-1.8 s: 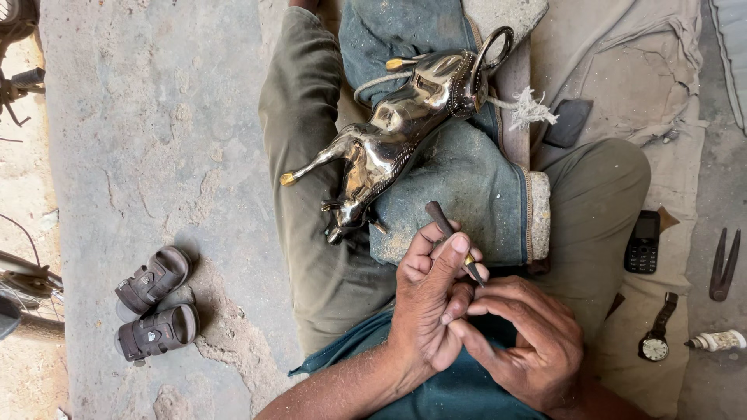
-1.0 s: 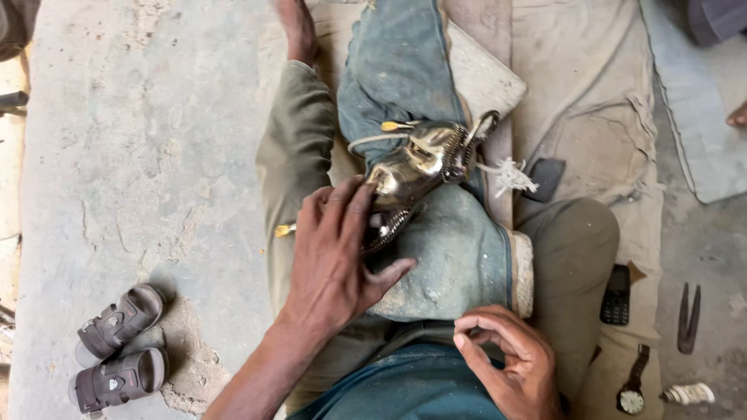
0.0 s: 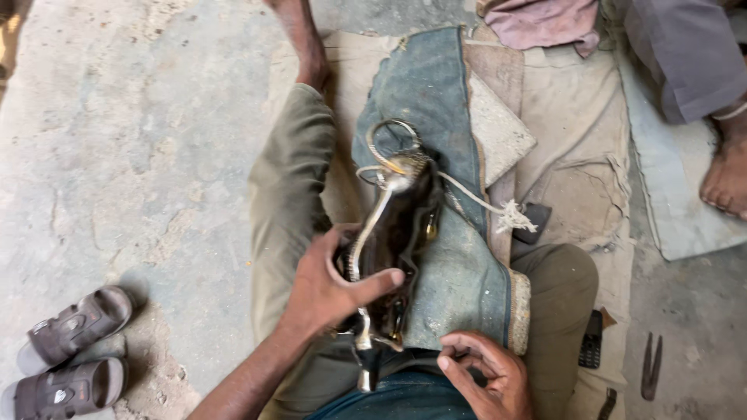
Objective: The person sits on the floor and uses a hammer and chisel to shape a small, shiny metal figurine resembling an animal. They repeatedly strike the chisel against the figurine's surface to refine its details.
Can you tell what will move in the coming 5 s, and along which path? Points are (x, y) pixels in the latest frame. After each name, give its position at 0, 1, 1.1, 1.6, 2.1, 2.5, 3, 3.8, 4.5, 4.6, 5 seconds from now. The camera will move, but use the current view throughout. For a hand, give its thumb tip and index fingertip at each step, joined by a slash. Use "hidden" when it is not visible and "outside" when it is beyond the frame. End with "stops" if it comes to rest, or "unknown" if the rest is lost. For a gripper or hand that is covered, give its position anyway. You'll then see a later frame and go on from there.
small dark metal chisel: hidden (301, 268) (307, 257) (338, 193) (384, 190) (383, 185) (387, 185) (387, 180) (397, 192) stops
thick wooden mallet stick: hidden hidden hidden (560, 244) (637, 240) (582, 92) (565, 148) (601, 137) (563, 178) (557, 183) (562, 188)
left hand: (394, 280)/(364, 235) (329, 263)/(329, 241) (311, 265)/(314, 237) (351, 221)/(349, 202) (382, 226)/(382, 174) (384, 220)/(383, 171) (384, 219)/(386, 175) (386, 217)/(384, 163) (386, 223)/(387, 194) (385, 224)/(383, 196) (378, 227)/(380, 198)
right hand: (448, 356)/(447, 340) (546, 266)/(557, 249) (519, 247)/(520, 223) (527, 274)/(532, 253) (595, 267)/(618, 238) (585, 189)/(583, 150) (614, 199)/(593, 170) (593, 235)/(585, 202) (579, 250)/(574, 215) (576, 252)/(578, 223) (570, 252)/(578, 224)

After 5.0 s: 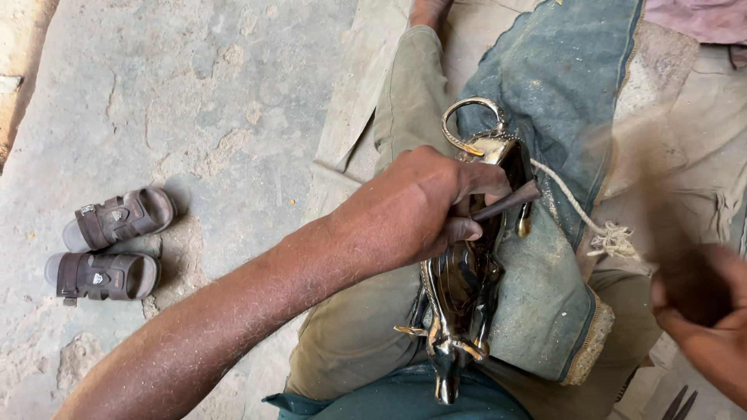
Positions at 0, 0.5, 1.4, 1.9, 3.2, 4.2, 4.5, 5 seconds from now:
small dark metal chisel: (503, 203) (498, 205) (497, 209) (492, 198) (484, 196) (475, 206) (472, 205) (465, 203)
thick wooden mallet stick: (665, 228) (628, 240) (637, 236) (697, 213) (660, 215) (666, 230) (625, 234) (682, 216)
left hand: (471, 234)/(485, 203) (473, 232)/(492, 197) (474, 235)/(494, 205) (482, 227)/(486, 206) (472, 236)/(478, 206) (458, 239)/(464, 203) (456, 241)/(466, 202) (456, 238)/(459, 207)
right hand: (648, 299)/(670, 272) (641, 305)/(652, 276) (649, 307)/(653, 277) (648, 299)/(665, 277) (661, 299)/(655, 277) (660, 298)/(654, 277) (658, 293)/(647, 266) (650, 260)/(629, 254)

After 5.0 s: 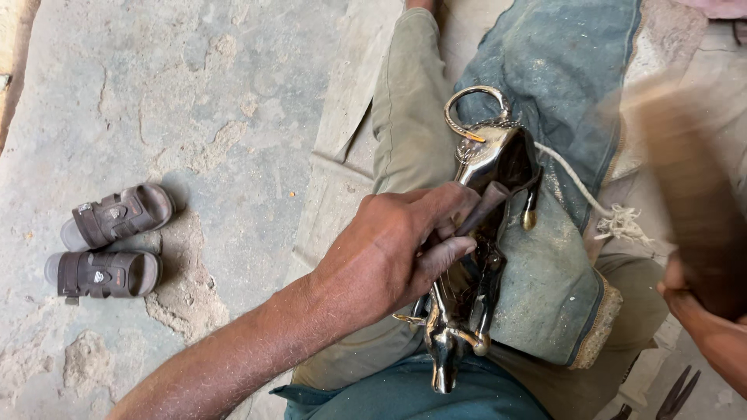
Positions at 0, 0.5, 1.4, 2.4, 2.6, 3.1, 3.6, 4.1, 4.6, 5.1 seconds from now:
small dark metal chisel: (479, 211) (477, 222) (482, 240) (484, 256) (482, 255) (483, 254) (482, 257) (481, 264) (485, 273) (395, 263)
thick wooden mallet stick: (694, 210) (737, 248) (682, 220) (665, 233) (640, 249) (703, 223) (725, 227) (673, 243) (674, 243) (699, 253)
left hand: (469, 247)/(472, 215) (469, 255)/(470, 218) (471, 269)/(473, 233) (472, 286)/(476, 254) (477, 284)/(479, 247) (476, 292)/(478, 256) (474, 294)/(473, 259) (474, 297)/(469, 264) (474, 305)/(466, 277) (442, 279)/(433, 252)
right hand: (661, 255)/(640, 249) (692, 285)/(684, 273) (683, 286)/(670, 279) (656, 291)/(661, 280) (657, 283)/(637, 284) (674, 300)/(677, 287) (682, 311)/(682, 284) (682, 300)/(665, 284) (670, 287)/(673, 276) (653, 325)/(682, 289)

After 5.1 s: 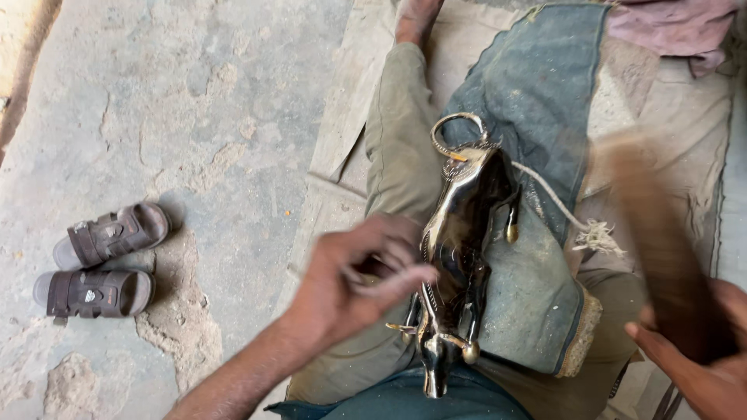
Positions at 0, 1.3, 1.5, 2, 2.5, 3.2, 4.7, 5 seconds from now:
small dark metal chisel: (385, 262) (513, 287) (508, 280) (502, 283) (509, 296) (508, 309) (499, 300) (499, 300)
thick wooden mallet stick: (663, 257) (647, 378) (638, 341) (642, 313) (637, 338) (586, 348) (579, 341) (647, 346)
left hand: (428, 276)/(420, 252) (490, 315)/(514, 280) (491, 308)/(512, 274) (485, 313)/(505, 271) (477, 309)/(509, 283) (483, 328)/(511, 298) (474, 325)/(505, 292) (471, 322)/(503, 292)
right hand: (627, 325)/(651, 290) (567, 389)/(591, 367) (574, 390)/(592, 358) (592, 372)/(607, 342) (574, 390)/(588, 352) (562, 403)/(577, 360) (566, 406)/(573, 365) (585, 393)/(605, 358)

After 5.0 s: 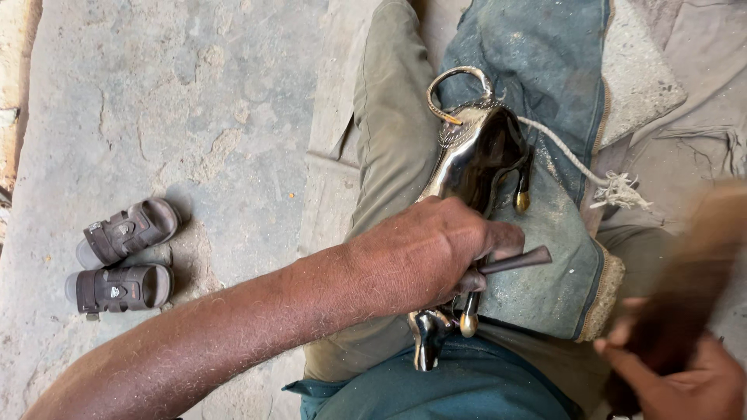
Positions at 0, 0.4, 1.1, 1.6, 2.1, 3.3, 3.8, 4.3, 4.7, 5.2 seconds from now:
small dark metal chisel: (515, 261) (515, 259) (509, 258) (504, 255) (488, 252) (551, 270) (538, 265) (445, 188) (506, 177) (578, 201)
thick wooden mallet stick: (683, 297) (689, 313) (673, 283) (703, 340) (639, 282) hidden hidden hidden (583, 328) (720, 289)
left hand: (484, 287)/(518, 252) (492, 291)/(525, 246) (483, 291)/(517, 243) (487, 289)/(520, 240) (474, 276)/(496, 236) (551, 285)/(542, 269) (540, 281)/(535, 261) (454, 202)/(460, 175) (514, 215)/(510, 189) (555, 233)/(579, 194)
right hand: (614, 350)/(635, 314) (619, 348)/(640, 310) (626, 345)/(640, 303) (639, 356)/(641, 328) (647, 350)/(661, 309) (632, 123)/(686, 87) outside (539, 212)/(545, 197) (609, 231)/(652, 204) (667, 315)/(698, 291)

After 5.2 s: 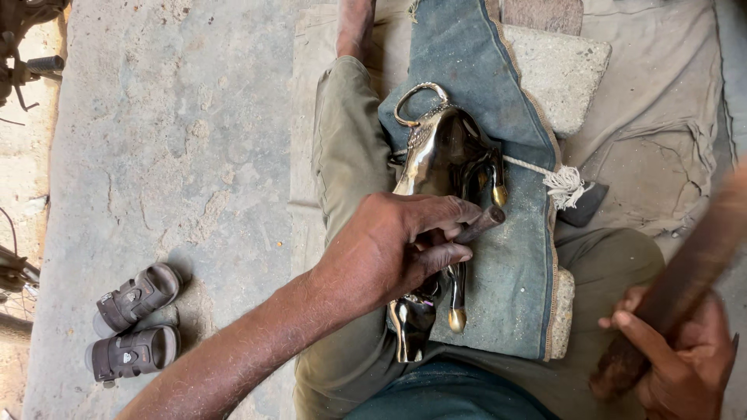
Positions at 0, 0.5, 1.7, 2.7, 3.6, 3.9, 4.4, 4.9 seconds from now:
small dark metal chisel: (477, 228) (500, 240) (480, 230) (472, 225) (467, 224) (466, 222) (457, 221) (450, 223)
thick wooden mallet stick: (677, 286) (694, 249) (607, 250) (585, 182) (577, 206) (605, 188) (574, 200) (576, 191)
left hand: (464, 259)/(476, 221) (481, 268)/(509, 224) (468, 258)/(479, 219) (460, 257)/(467, 219) (458, 255)/(464, 210) (456, 256)/(460, 217) (450, 255)/(444, 227) (447, 260)/(433, 237)
right hand: (631, 318)/(660, 290) (624, 313)/(641, 275) (629, 291)/(626, 274) (616, 262)/(621, 227) (619, 260)/(622, 245) (632, 261)/(621, 219) (632, 250)/(622, 216) (622, 238)/(623, 196)

